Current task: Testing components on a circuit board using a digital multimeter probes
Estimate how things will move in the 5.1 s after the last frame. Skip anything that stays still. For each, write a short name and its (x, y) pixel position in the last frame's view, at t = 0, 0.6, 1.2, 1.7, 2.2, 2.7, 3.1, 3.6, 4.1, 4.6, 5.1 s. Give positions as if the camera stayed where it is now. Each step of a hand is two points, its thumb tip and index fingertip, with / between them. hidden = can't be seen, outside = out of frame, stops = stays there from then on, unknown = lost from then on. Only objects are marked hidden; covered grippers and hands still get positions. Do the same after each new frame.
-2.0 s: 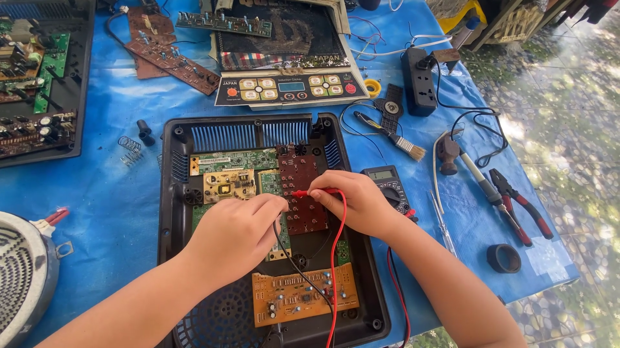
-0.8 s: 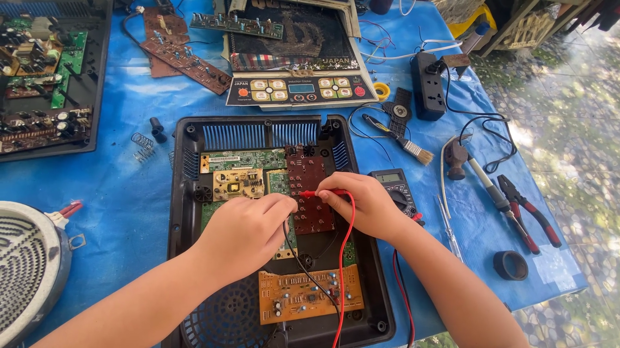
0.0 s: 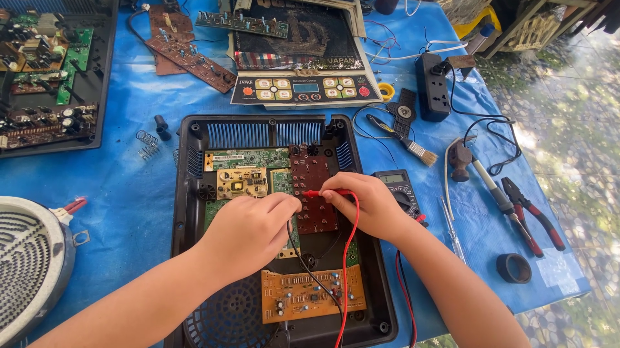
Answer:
black multimeter probe: (289, 220) (288, 220) (288, 220) (290, 221) (290, 221) (290, 221) (290, 221) (290, 221) (291, 222) (299, 215) (289, 204)
left hand: (284, 218)/(294, 212) (284, 219)/(294, 211) (284, 220)/(296, 210) (284, 220)/(297, 211) (284, 220)/(297, 211) (284, 220)/(297, 211) (285, 219)/(298, 212) (285, 219)/(298, 212) (284, 220)/(297, 212) (290, 217)/(301, 207) (285, 211)/(292, 196)

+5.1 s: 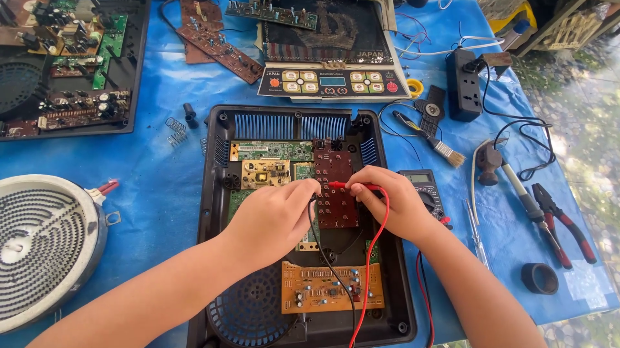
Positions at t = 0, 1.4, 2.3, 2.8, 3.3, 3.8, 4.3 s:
black multimeter probe: (314, 197) (308, 211) (307, 212) stops
left hand: (310, 204)/(318, 190) (304, 211)/(319, 203) stops

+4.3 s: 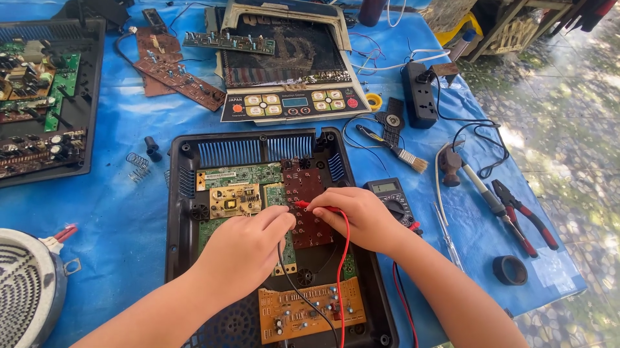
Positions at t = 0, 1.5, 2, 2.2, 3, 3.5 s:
red multimeter probe: (305, 205) (320, 201) (311, 200) (311, 203) (308, 204) (306, 196)
black multimeter probe: (279, 239) (275, 234) (277, 236) (277, 236) (276, 237) (267, 223)
left hand: (275, 236)/(289, 228) (271, 228)/(286, 219) (273, 230)/(288, 222) (273, 230)/(289, 222) (274, 232)/(288, 222) (263, 217)/(278, 208)
right hand: (316, 211)/(310, 209) (330, 193)/(326, 206) (321, 199)/(315, 206) (320, 200)/(314, 207) (319, 202)/(311, 206) (321, 195)/(313, 200)

